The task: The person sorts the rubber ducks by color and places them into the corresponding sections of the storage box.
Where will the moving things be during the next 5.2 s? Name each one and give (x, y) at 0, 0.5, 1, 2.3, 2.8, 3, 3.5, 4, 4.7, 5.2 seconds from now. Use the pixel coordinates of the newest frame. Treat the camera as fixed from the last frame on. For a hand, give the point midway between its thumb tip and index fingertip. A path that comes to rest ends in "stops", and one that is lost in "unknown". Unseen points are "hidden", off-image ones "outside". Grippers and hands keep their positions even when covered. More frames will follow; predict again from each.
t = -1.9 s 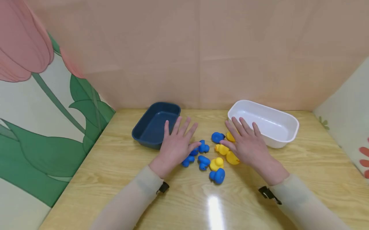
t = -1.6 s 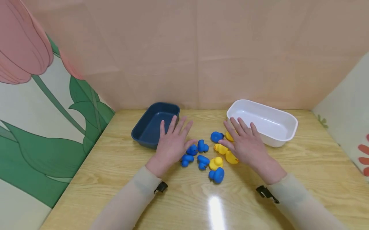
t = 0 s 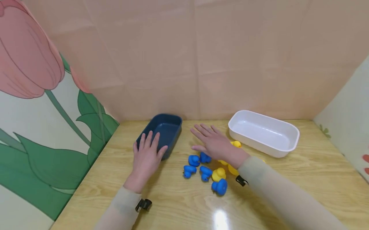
dark blue plastic tray: (160, 135) (160, 135) (160, 135) (163, 135) (169, 135) (172, 134) (180, 131) (187, 130) (187, 130) (189, 127)
left hand: (169, 140) (165, 140) (162, 141) (161, 141) (161, 138) (162, 137) (165, 131) (171, 127) (178, 134) (179, 130)
right hand: (199, 139) (193, 135) (189, 132) (188, 133) (194, 137) (198, 138) (204, 141) (209, 145) stops

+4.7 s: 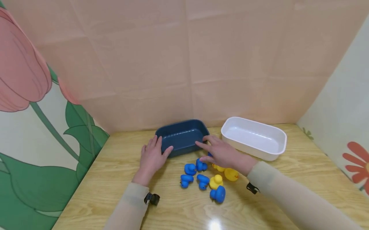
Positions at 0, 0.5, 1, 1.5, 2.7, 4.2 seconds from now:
blue rubber duck: (213, 156) (213, 156) (213, 156) (213, 156) (213, 153) (195, 130)
right hand: (205, 151) (206, 150) (213, 146) (220, 149) (218, 154) (200, 130)

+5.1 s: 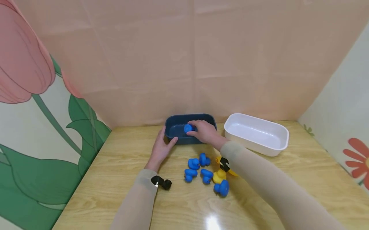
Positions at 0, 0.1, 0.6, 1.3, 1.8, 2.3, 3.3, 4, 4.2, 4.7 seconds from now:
blue rubber duck: (189, 128) (187, 129) (178, 133) stops
blue rubber duck: (222, 188) (222, 188) (222, 188) (222, 188) (222, 188) (222, 188) (221, 188) (219, 175) (219, 172) (218, 169)
yellow rubber duck: (219, 176) (219, 176) (219, 176) (219, 176) (219, 176) (219, 176) (219, 176) (218, 166) (217, 164) (218, 161)
right hand: (194, 128) (193, 128) (197, 127) (205, 139) (216, 152) (224, 167) (227, 189) (225, 177) (224, 173) (226, 169)

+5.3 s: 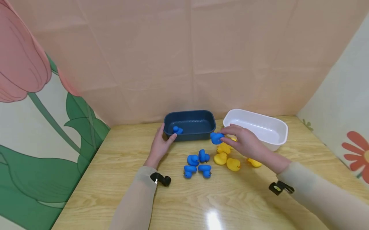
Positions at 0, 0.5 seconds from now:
blue rubber duck: (217, 138) (208, 127)
right hand: (227, 138) (218, 126)

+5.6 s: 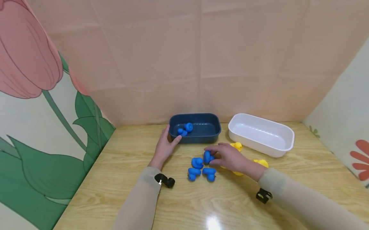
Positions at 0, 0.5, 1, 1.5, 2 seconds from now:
blue rubber duck: (208, 157) (209, 146) (209, 135) (207, 126) (205, 122)
right hand: (214, 157) (215, 147) (215, 135) (213, 125) (211, 121)

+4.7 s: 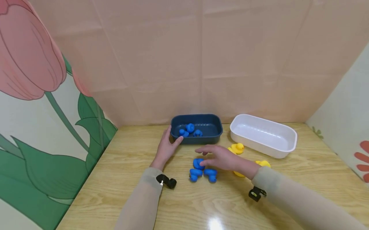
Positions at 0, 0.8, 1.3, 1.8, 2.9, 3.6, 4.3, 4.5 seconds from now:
blue rubber duck: (198, 164) (198, 163) (199, 164) (199, 160) (205, 132) (208, 124) (209, 130) (209, 130)
right hand: (205, 157) (205, 161) (205, 162) (206, 159) (213, 131) (215, 123) stops

